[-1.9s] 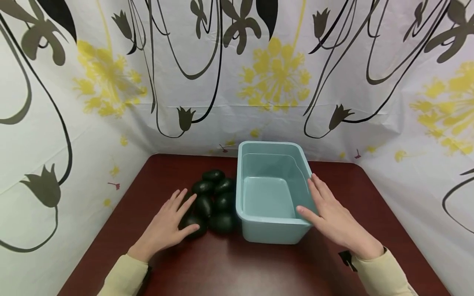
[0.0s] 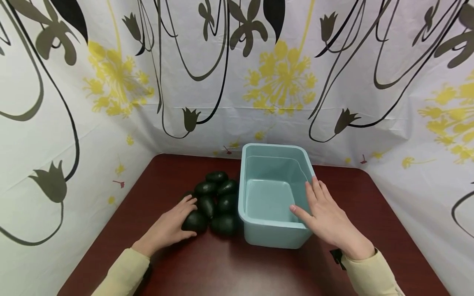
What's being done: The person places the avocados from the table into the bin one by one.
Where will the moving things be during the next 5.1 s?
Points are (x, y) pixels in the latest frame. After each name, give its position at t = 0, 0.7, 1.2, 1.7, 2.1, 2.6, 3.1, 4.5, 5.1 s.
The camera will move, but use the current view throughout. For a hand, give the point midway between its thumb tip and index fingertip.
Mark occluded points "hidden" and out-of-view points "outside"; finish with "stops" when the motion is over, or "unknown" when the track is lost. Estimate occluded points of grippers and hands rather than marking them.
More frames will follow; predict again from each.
dark green avocado: (194, 222) (193, 209) (192, 201) (194, 189) (200, 178) (210, 168) (222, 157) (254, 157) (260, 170)
left hand: (201, 221) (202, 208) (201, 200) (202, 188) (208, 178) (218, 169) (231, 157) (263, 158) (269, 171)

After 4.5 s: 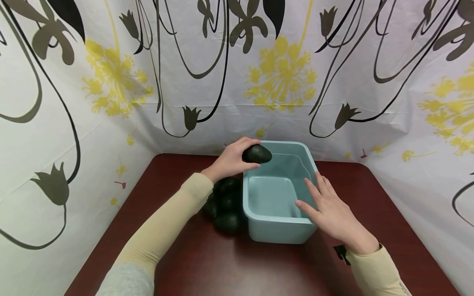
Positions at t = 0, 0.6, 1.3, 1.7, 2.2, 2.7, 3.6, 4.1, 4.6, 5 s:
dark green avocado: (256, 155) (263, 167) (266, 176) (265, 182) (263, 186) (277, 217) stops
left hand: (265, 155) (272, 168) (274, 178) (271, 184) (273, 183) (280, 176) (262, 165) (246, 167) (225, 177) (212, 181)

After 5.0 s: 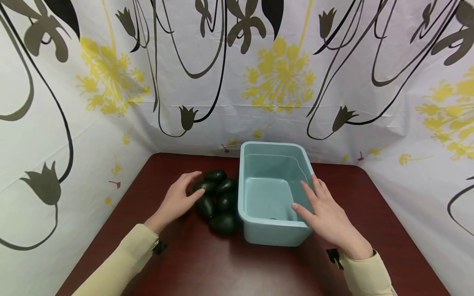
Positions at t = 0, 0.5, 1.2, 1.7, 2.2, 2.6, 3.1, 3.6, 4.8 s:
dark green avocado: (183, 207) (183, 207) (181, 199) (182, 200) (184, 200) (184, 201) (186, 201) (186, 201) (185, 193)
left hand: (208, 182) (193, 190) (193, 195) (189, 197) (191, 198) (192, 198) (193, 200) (192, 200) (192, 191)

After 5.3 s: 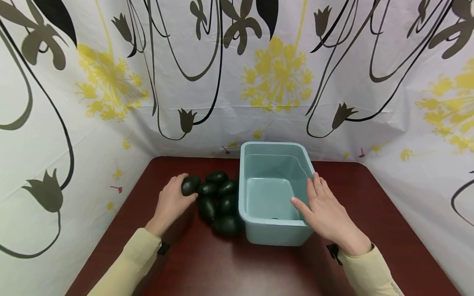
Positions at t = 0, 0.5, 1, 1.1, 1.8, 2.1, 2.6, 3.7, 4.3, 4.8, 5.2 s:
dark green avocado: (190, 187) (196, 180) (200, 175) (201, 174) (211, 167) (218, 165) (230, 162) (253, 161) (257, 170) (252, 203) (252, 203)
left hand: (197, 184) (203, 178) (208, 172) (210, 171) (222, 164) (229, 163) (243, 160) (267, 160) (270, 170) stops

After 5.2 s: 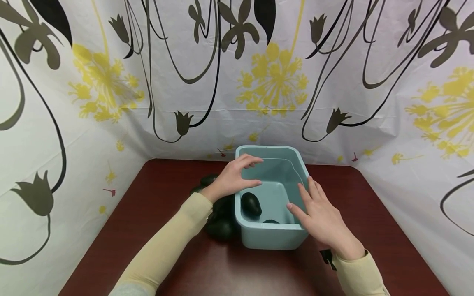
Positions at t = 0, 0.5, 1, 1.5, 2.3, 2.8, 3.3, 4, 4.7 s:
large dark green avocado: (221, 230) (221, 230) (221, 230) (221, 230) (221, 230) (221, 230) (221, 230) (224, 227) (221, 215)
left hand: (267, 173) (262, 171) (254, 172) (237, 178) (224, 200) (230, 219) (231, 229) (232, 227) (230, 213)

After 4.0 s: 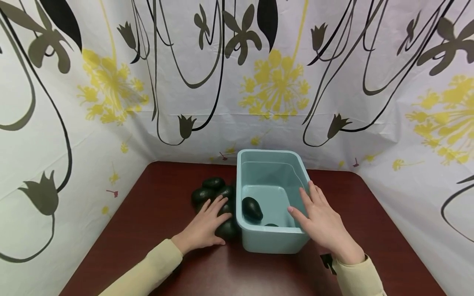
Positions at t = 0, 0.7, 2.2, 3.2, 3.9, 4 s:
large dark green avocado: (225, 229) (222, 216) (216, 196) (222, 186) (233, 173) (234, 172)
left hand: (233, 230) (231, 216) (225, 194) (232, 185) (243, 173) (244, 171)

